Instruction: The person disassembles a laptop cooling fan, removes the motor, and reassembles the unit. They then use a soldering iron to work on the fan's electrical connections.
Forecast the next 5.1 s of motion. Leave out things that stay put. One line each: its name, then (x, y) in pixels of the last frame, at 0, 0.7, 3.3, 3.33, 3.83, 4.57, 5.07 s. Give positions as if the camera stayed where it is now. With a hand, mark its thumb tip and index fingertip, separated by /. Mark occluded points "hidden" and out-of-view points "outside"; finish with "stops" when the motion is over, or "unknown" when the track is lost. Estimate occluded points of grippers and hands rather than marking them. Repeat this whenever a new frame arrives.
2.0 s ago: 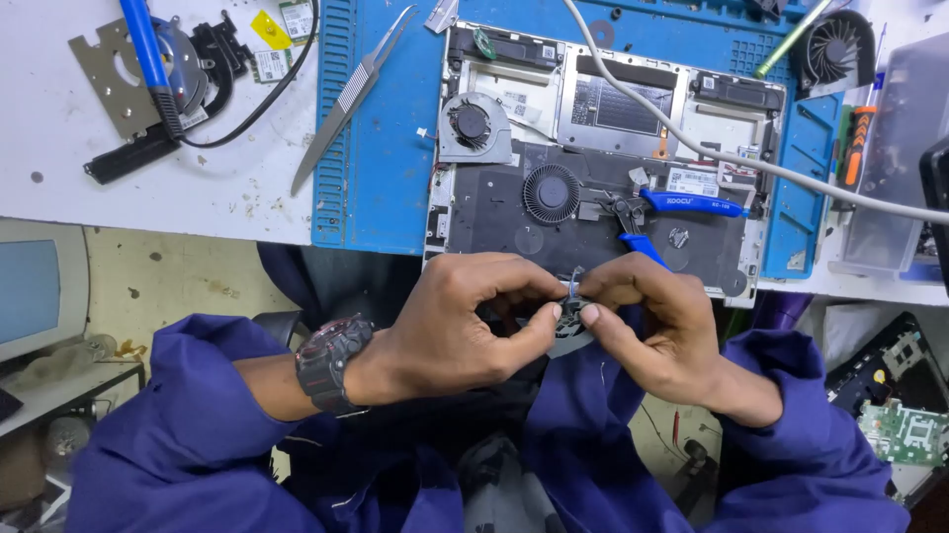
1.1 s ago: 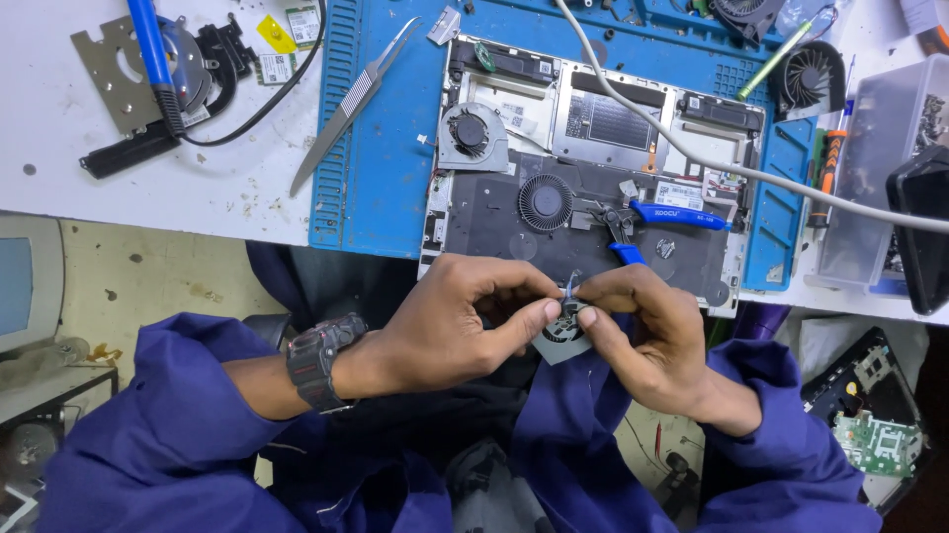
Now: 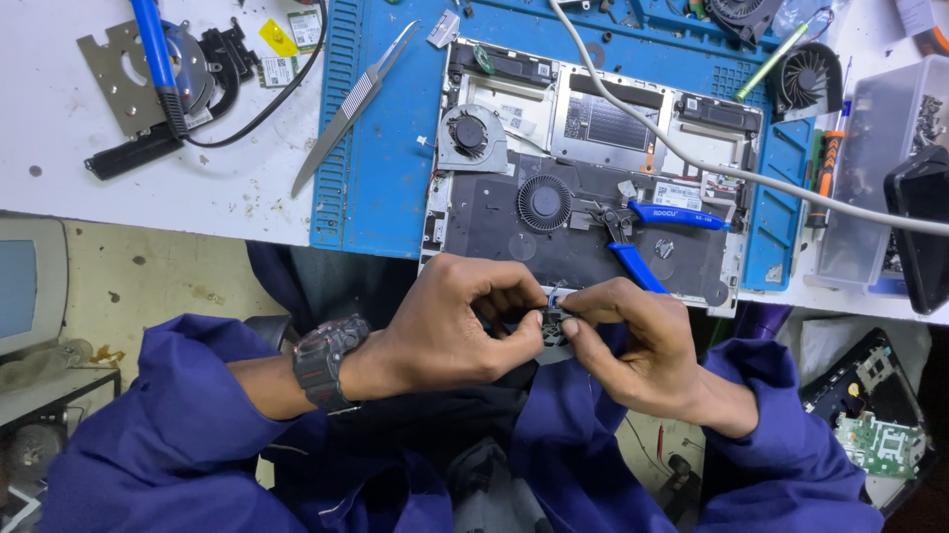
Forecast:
grey metal fan base plate with wires: (553, 329) (552, 331) (522, 442) (530, 417) (553, 323) (551, 353) (552, 318)
left hand: (536, 314)/(550, 318) (537, 317)/(545, 322) (584, 218)/(506, 257) (565, 254)/(515, 277) (548, 312)/(550, 296) (532, 292)/(526, 289) (527, 274)/(525, 274)
right hand: (569, 320)/(559, 300) (566, 320)/(555, 302) outside outside (564, 298)/(562, 287) (574, 339)/(577, 309) (512, 339)/(549, 273)

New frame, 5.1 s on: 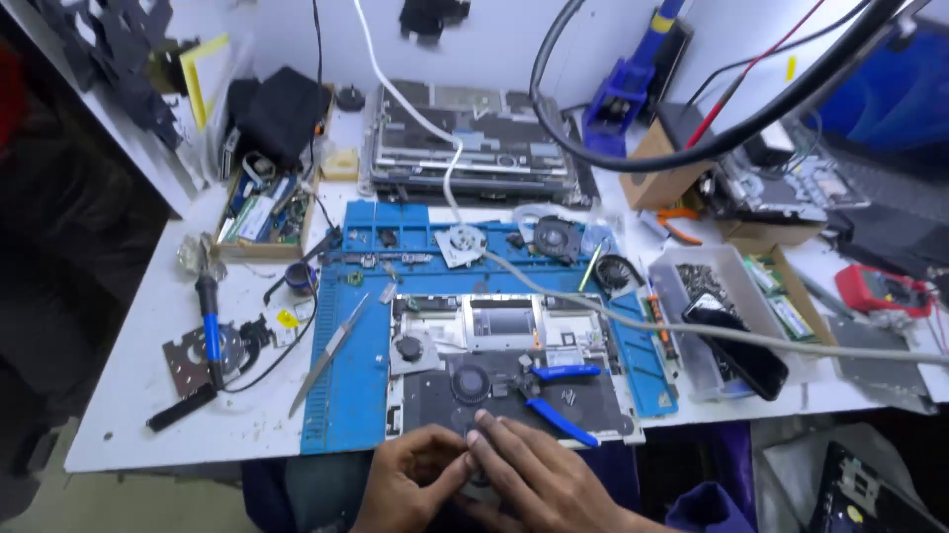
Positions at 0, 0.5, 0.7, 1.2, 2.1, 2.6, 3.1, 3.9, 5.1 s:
grey metal fan base plate with wires: (477, 471) (579, 491) (720, 449) (670, 427) (840, 188) (772, 177) (658, 182) stops
left hand: (473, 454)/(472, 454) (474, 458)/(480, 429) (480, 470)/(488, 448) (594, 472)/(589, 425) (544, 492)/(552, 460) (536, 487)/(537, 466) (529, 475)/(534, 450) (538, 516)/(561, 493) outside/(570, 502)
right hand: (459, 500)/(470, 439) (566, 453)/(572, 399) (654, 427)/(678, 366) (648, 444)/(611, 404) (862, 197)/(860, 192) (787, 189)/(797, 182) (743, 268)/(740, 262) (485, 464)/(472, 435) (611, 333)/(630, 334)

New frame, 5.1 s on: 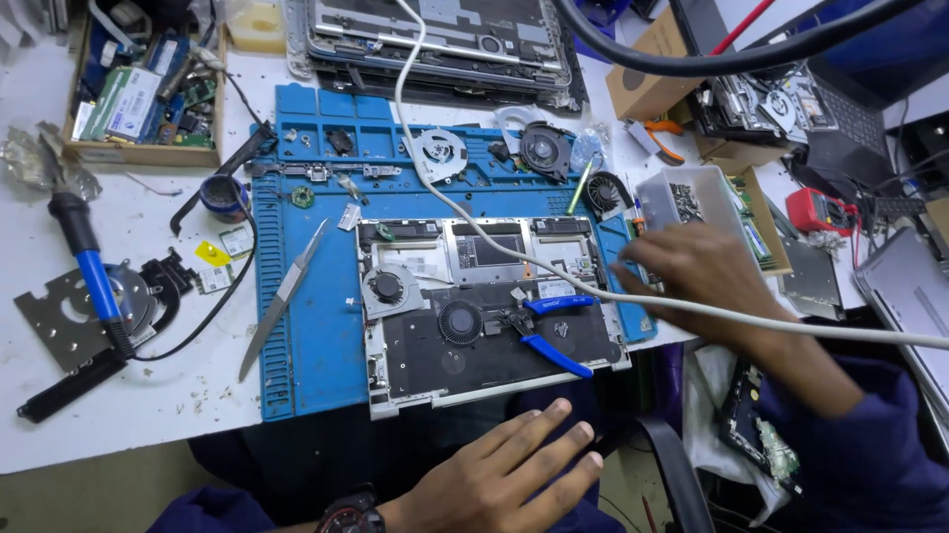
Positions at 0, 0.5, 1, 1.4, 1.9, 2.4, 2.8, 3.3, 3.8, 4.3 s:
black cooling fan with curved blades: (605, 192) (606, 193) (616, 262) (523, 363) (528, 360) (533, 375) (522, 374) (515, 383) (520, 389) (522, 390)
left hand: (576, 505)/(597, 464) (559, 472)/(569, 451) (550, 450)/(549, 369) (514, 391)/(515, 333) (521, 390)/(520, 337) (542, 416)/(533, 358) (535, 410)/(513, 347) (526, 420)/(503, 357) (533, 428)/(512, 362) (535, 427)/(515, 365)
right hand: (614, 271)/(633, 272) (592, 217)/(607, 184) (607, 303)/(619, 239) (535, 412)/(554, 351) (539, 389)/(536, 356) (538, 408)/(547, 375) (543, 403)/(541, 360) (579, 174)/(574, 160) (534, 157)/(537, 124) (533, 151)/(538, 130)

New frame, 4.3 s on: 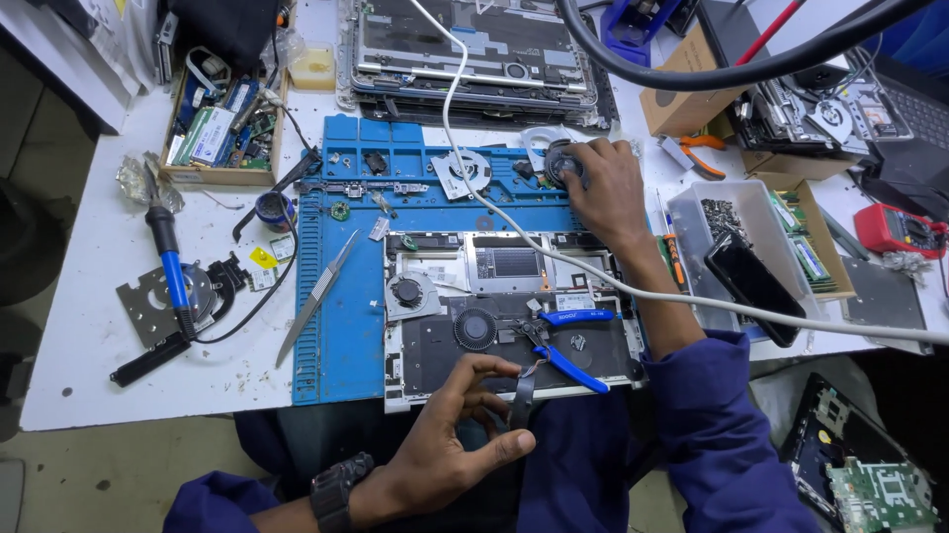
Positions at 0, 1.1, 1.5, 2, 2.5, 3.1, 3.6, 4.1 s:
black cooling fan with curved blades: (523, 398) (522, 404) (523, 405) (512, 392) (498, 378) (501, 376) (499, 376) (489, 365)
black plastic fan housing: (565, 163) (564, 176) (567, 176) (567, 170) (598, 144) (623, 331) (590, 369) (612, 335)
small dark fan rotor: (565, 167) (515, 185) stops
left hand: (531, 434)/(520, 374) (529, 440)/(521, 379) (530, 437)/(518, 376) (519, 427)/(505, 364) (484, 395)/(489, 353) (494, 405)/(487, 347) (514, 422)/(486, 327) (500, 402)/(479, 319)
right hand: (563, 171)/(568, 150) (542, 163)/(536, 159) (547, 167)/(544, 145) (541, 184)/(568, 132) (604, 126)/(593, 110) (682, 313)/(588, 288) (621, 356)/(598, 359) (671, 347)/(586, 309)

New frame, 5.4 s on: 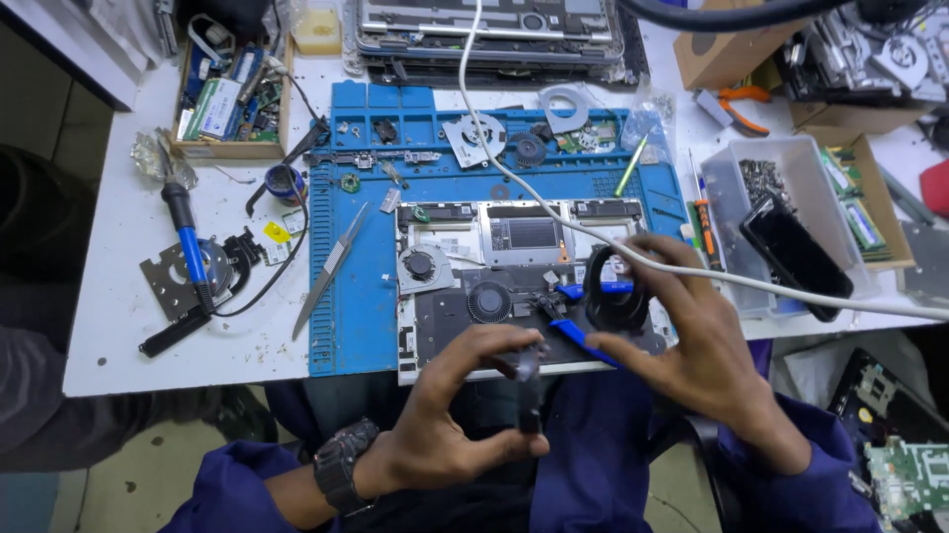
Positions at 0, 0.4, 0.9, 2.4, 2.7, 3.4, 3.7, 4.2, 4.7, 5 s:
black cooling fan with curved blades: (528, 391) (546, 424) (540, 406) (647, 306) (643, 307) (580, 265) (502, 171) (488, 106) (458, 125) (468, 132)
black plastic fan housing: (615, 290) (586, 142) (584, 155) stops
silver metal fan housing: (476, 138) (476, 138) (476, 138) (487, 131) (487, 135) (468, 380) (454, 388) (461, 389) (459, 392) (459, 403)
left hand: (546, 445)/(536, 338) (553, 480)/(559, 378) (549, 459)/(550, 359) (496, 167)/(480, 135) (488, 163)/(486, 117) (423, 360)/(490, 313) (412, 379)/(481, 318) (433, 383)/(494, 332) (438, 391)/(498, 340) (442, 403)/(501, 347)
right hand: (593, 342)/(612, 246) (568, 175)/(581, 112) (573, 210)/(570, 160) (632, 343)/(651, 261) (629, 343)/(645, 263) (573, 301)/(563, 219) (493, 217)/(478, 142) (482, 141)/(472, 72) (449, 151)/(444, 110) (372, 187)/(365, 177)

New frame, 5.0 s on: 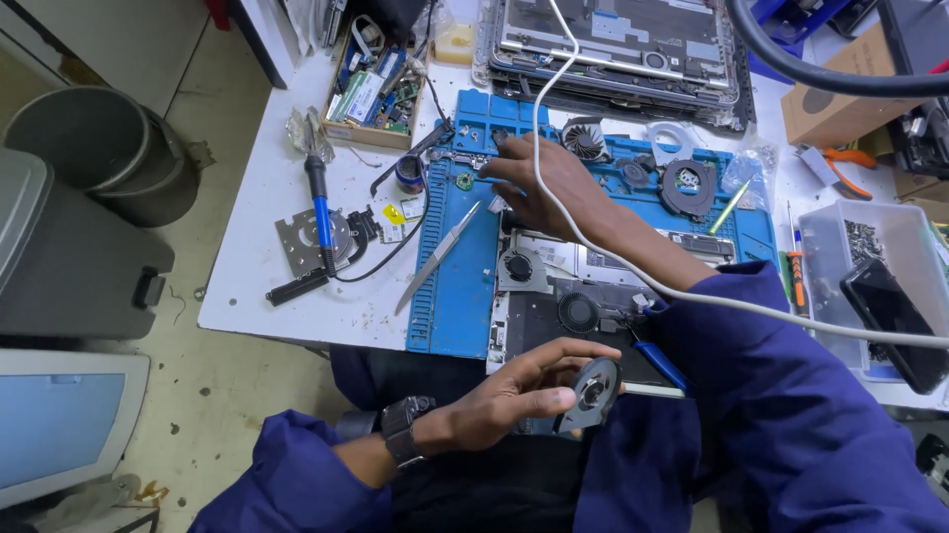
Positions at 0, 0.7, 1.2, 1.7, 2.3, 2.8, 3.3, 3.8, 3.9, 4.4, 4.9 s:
silver metal fan housing: (590, 394) (578, 392) (586, 390) (632, 389) (627, 387) (637, 402) (643, 420) (638, 408) (637, 406) (629, 398) (645, 418)
round green fan motor board: (464, 182) (555, 279) (646, 377) (652, 390) (645, 399) (662, 394) (650, 417) (643, 407) (665, 404) (695, 380) (723, 396)
left hand: (571, 391)/(616, 353) (557, 391)/(604, 348) (588, 432)/(602, 342) (622, 377)/(637, 376) (618, 386)/(630, 368) (634, 433)/(631, 367) (647, 460)/(638, 376) (635, 440)/(634, 364) (631, 431)/(631, 362) (616, 404)/(621, 357) (622, 434)/(613, 440)
right hand: (492, 187)/(487, 176) (505, 200)/(505, 194) (645, 379)/(634, 356) (654, 398)/(640, 373) (651, 413)/(646, 378) (668, 407)/(668, 398) (657, 428)/(663, 420) (659, 415)/(659, 406) (680, 406)/(679, 399) (714, 380)/(698, 367) (733, 399)/(721, 391)

